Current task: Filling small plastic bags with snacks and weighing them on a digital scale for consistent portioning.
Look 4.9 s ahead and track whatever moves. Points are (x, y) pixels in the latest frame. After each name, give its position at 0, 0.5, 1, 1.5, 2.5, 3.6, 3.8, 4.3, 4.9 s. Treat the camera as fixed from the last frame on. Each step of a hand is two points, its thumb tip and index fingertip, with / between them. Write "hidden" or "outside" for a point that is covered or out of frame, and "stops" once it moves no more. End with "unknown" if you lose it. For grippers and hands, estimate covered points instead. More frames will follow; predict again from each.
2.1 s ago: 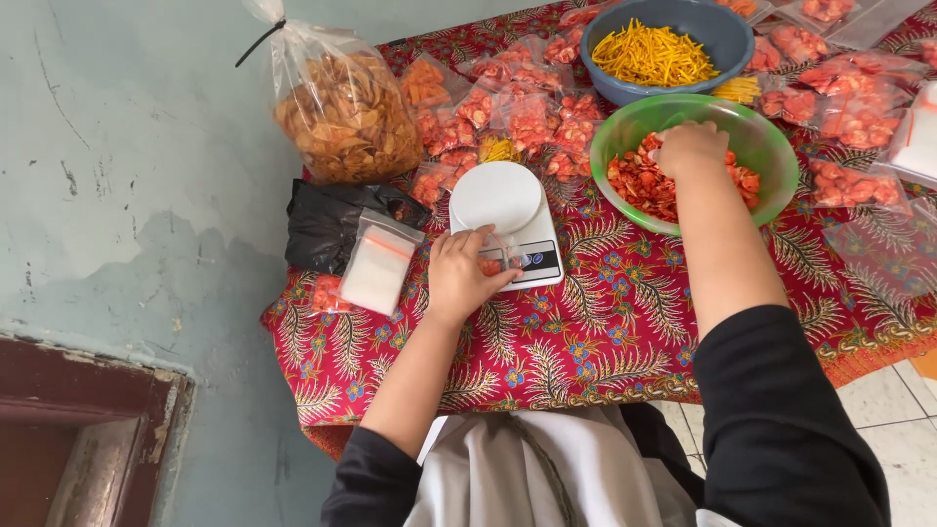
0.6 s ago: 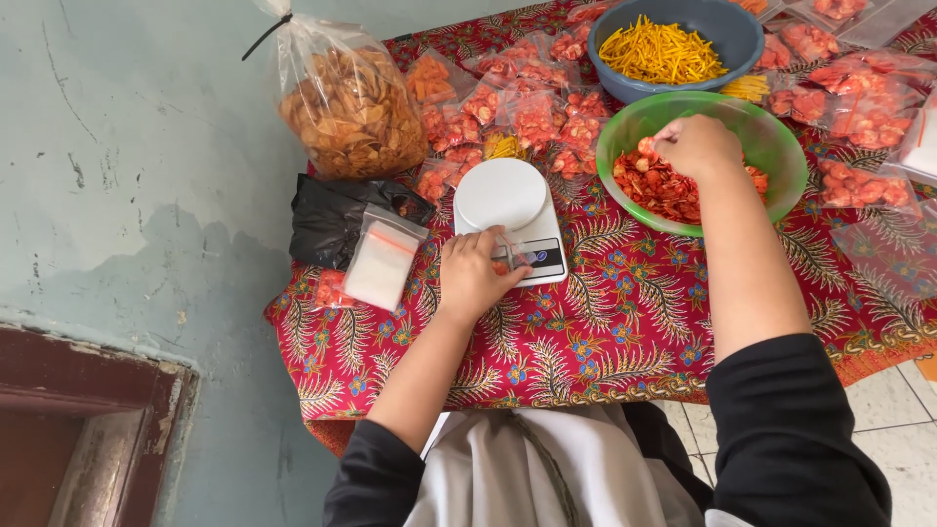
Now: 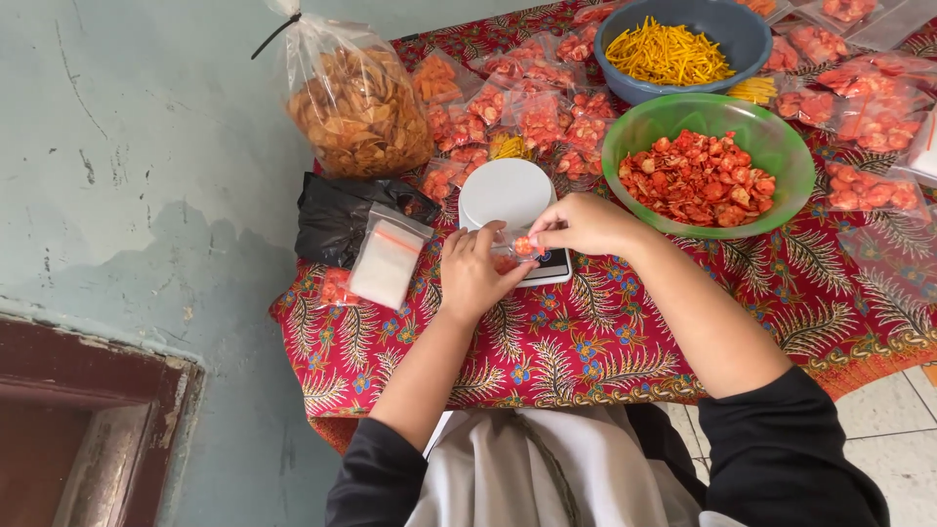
small clear zip bag of red snacks: (508, 255) (507, 252) (500, 236) (496, 226) (469, 222) (456, 189) (463, 191) (472, 193) (463, 191)
left hand: (531, 263)/(500, 224) (529, 259)/(496, 223) (508, 249)/(503, 232) (494, 231)/(499, 231) (480, 241)/(474, 229) (455, 198)/(454, 188) (465, 201)/(459, 189) stops
right hand: (541, 242)/(537, 240) (515, 234)/(516, 235) (515, 205)/(507, 196) (509, 223)/(510, 199) (498, 229)/(492, 203) (528, 181)/(525, 166) (537, 175)/(535, 162) (532, 178)/(527, 170) (585, 134)/(579, 128)

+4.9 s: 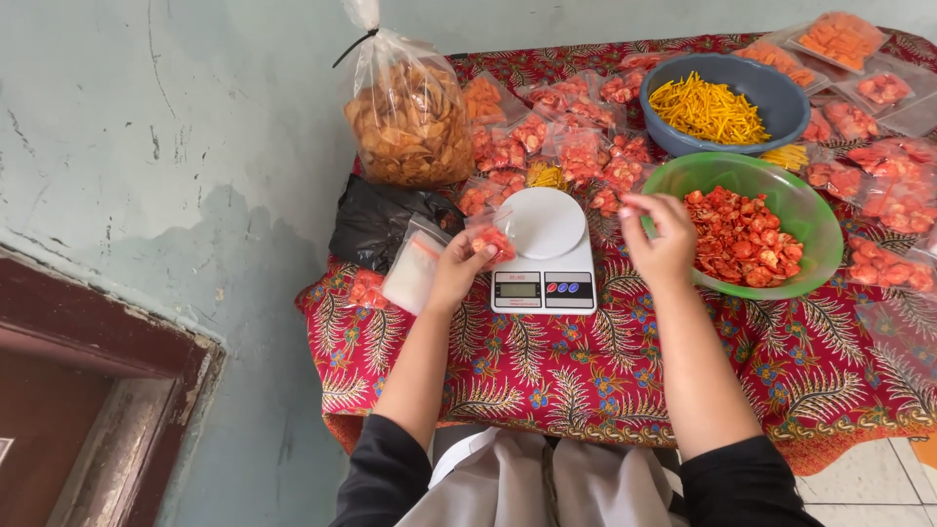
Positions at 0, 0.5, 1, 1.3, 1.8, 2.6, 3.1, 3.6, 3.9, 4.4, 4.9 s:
small clear zip bag of red snacks: (490, 239) (480, 235) (479, 234) (488, 218) (501, 218) (523, 218) (544, 228) stops
red snack piece: hidden hidden hidden hidden hidden hidden (651, 198) (576, 216) hidden hidden hidden
left hand: (494, 247)/(487, 230) (501, 261)/(482, 225) (505, 249)/(494, 225) (497, 216)/(491, 208) (520, 286)/(499, 201) (541, 244)/(530, 204) (561, 257)/(551, 206) (569, 254)/(551, 204) (568, 254)/(552, 207) (563, 248)/(549, 206) (565, 246)/(545, 204)
right hand: (629, 205)/(624, 198) (667, 238)/(680, 216) (666, 239)/(671, 234) (667, 235)/(672, 230) (661, 228)/(669, 222) (658, 223)/(664, 217) (652, 204)/(659, 198) (572, 216)/(576, 209) (563, 228)/(566, 218) (568, 218)/(555, 218) (659, 213)/(658, 199)

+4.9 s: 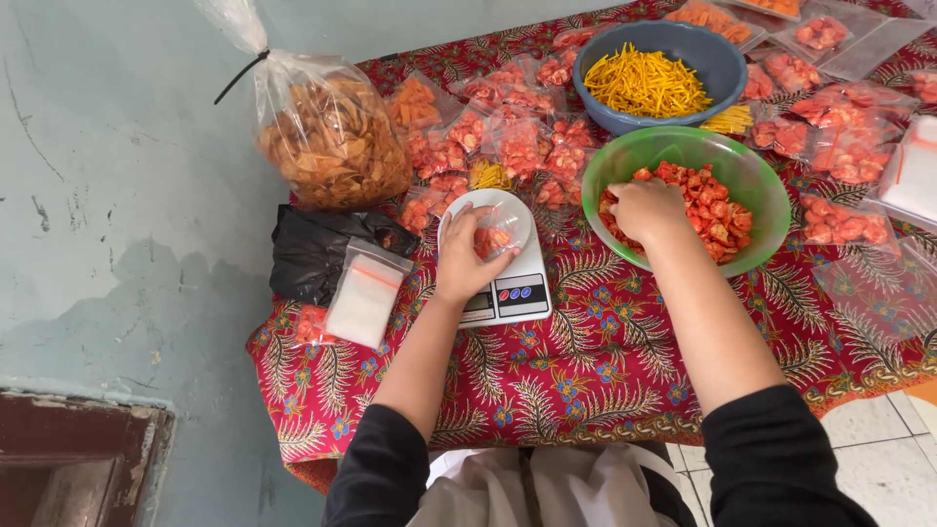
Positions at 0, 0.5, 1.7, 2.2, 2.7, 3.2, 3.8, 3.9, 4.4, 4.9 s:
small clear zip bag of red snacks: (496, 236) (495, 236) (494, 236) (493, 234) (497, 236) (499, 241) (487, 229) (493, 215) (499, 214) (499, 224)
red snack piece: hidden hidden hidden hidden (553, 199) (508, 238) hidden hidden hidden hidden
left hand: (519, 253)/(494, 212) (521, 254)/(492, 212) (519, 252)/(489, 213) (522, 250)/(489, 211) (522, 248)/(489, 213) (521, 249)/(497, 223) (473, 223)/(485, 212) (493, 233)/(491, 210) (505, 240)/(490, 215) (500, 241)/(498, 217)
right hand: (613, 205)/(611, 191) (609, 207)/(607, 206) (615, 221)/(623, 210) (620, 214)/(617, 213) (559, 194)/(560, 186) (519, 217)/(510, 210) (514, 234)/(507, 227) (520, 226)/(515, 219) (506, 235)/(509, 217) (511, 232)/(512, 216)

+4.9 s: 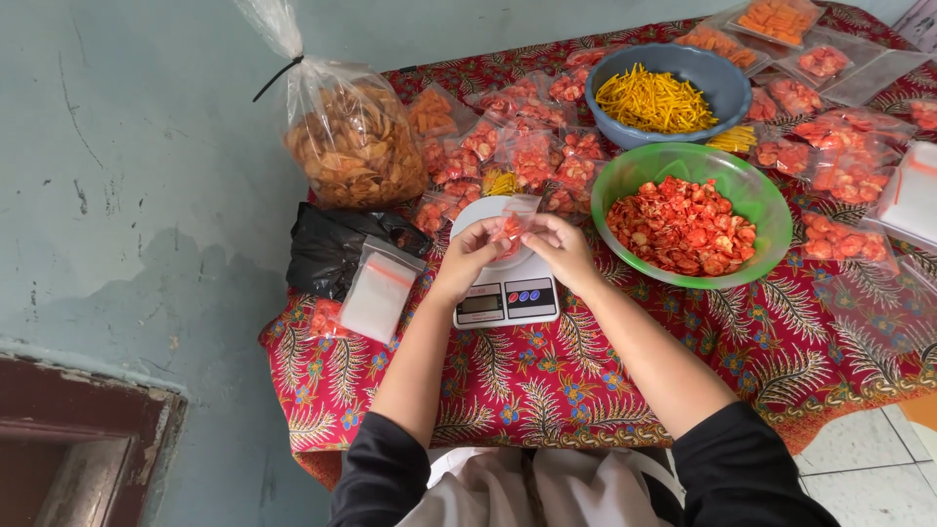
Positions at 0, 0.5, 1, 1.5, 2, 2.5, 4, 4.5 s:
small clear zip bag of red snacks: (509, 228) (506, 243) (503, 242) (512, 234) (512, 242) (518, 235) (486, 206) (484, 221)
left hand: (510, 244)/(509, 221) (514, 252)/(511, 230) (509, 243)/(504, 223) (497, 233)/(500, 221) (509, 241)/(507, 228) (515, 249)/(501, 218) (489, 228)/(482, 214) (493, 238)/(492, 221)
right hand: (521, 236)/(522, 221) (519, 238)/(519, 231) (519, 237)/(519, 218) (525, 230)/(527, 219) (523, 232)/(527, 224) (533, 223)/(534, 216) (634, 236)/(648, 229) (634, 239)/(631, 235)

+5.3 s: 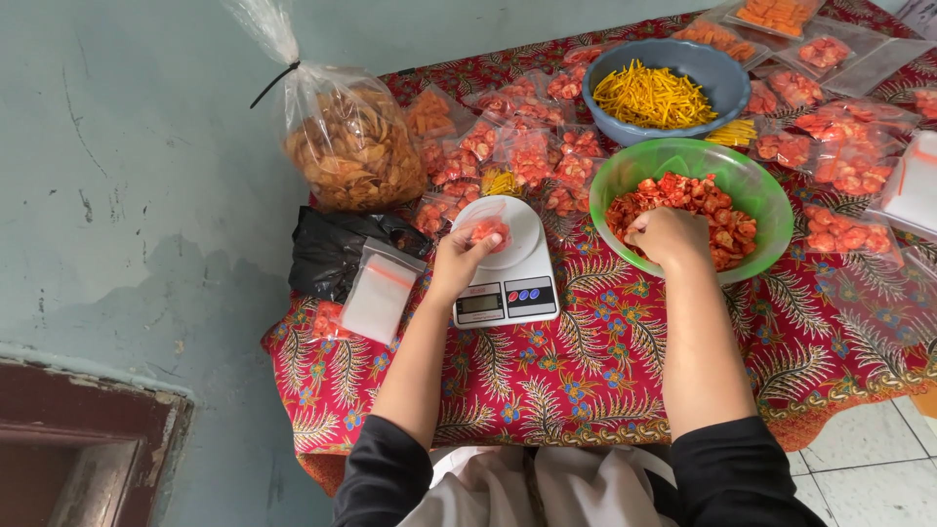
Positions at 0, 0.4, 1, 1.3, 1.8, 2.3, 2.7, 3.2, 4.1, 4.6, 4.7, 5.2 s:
small clear zip bag of red snacks: (488, 231) (503, 246) (508, 248) (507, 248) (508, 247) (510, 250) (513, 251) (505, 237) (522, 252) (519, 240) (518, 241) (494, 223)
red snack piece: hidden (611, 187) (532, 230) (529, 233) (523, 240) (525, 243) hidden hidden hidden hidden hidden hidden
left hand: (506, 239)/(500, 230) (513, 259)/(512, 249) (511, 268)/(513, 250) (511, 267)/(510, 253) (515, 267)/(517, 246) (515, 267)/(520, 246) (518, 269)/(523, 245) (510, 239)/(507, 226) (519, 243)/(516, 237) (527, 252)/(521, 218) (524, 252)/(518, 229) (498, 231)/(493, 223)
right hand: (635, 237)/(634, 231) (611, 193)/(610, 184) (533, 236)/(534, 224) (531, 235)/(530, 227) (534, 233)/(535, 224) (531, 233)/(532, 227) (524, 238)/(523, 237) (535, 227)/(534, 200) (521, 251)/(524, 229) (540, 227)/(531, 216) (537, 230)/(531, 214) (516, 263)/(524, 214)

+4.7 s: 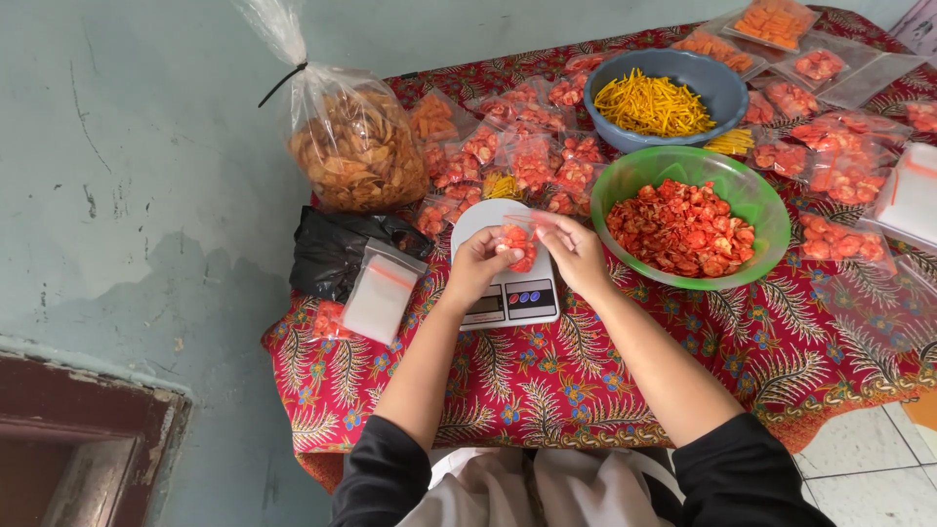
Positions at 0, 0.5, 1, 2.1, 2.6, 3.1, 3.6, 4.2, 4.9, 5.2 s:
small clear zip bag of red snacks: (518, 243) (494, 225) (449, 205) (529, 229) (550, 214) (548, 215) (518, 233) (460, 211) (467, 222) (495, 231)
left hand: (524, 254)/(517, 232) (498, 233)/(493, 225) (464, 226)/(446, 209) (510, 285)/(499, 219) (512, 299)/(497, 229) (514, 298)/(494, 226) (516, 245)/(506, 236) (459, 220)/(460, 220) (480, 235)/(467, 216) (488, 239)/(472, 205)
right hand: (537, 232)/(532, 217) (516, 265)/(524, 217) (512, 292)/(498, 232) (526, 236)/(536, 229) (548, 219)/(554, 209) (546, 217)/(550, 212) (524, 239)/(527, 227) (542, 222)/(548, 195) (550, 216)/(551, 200) (555, 215)/(551, 201)

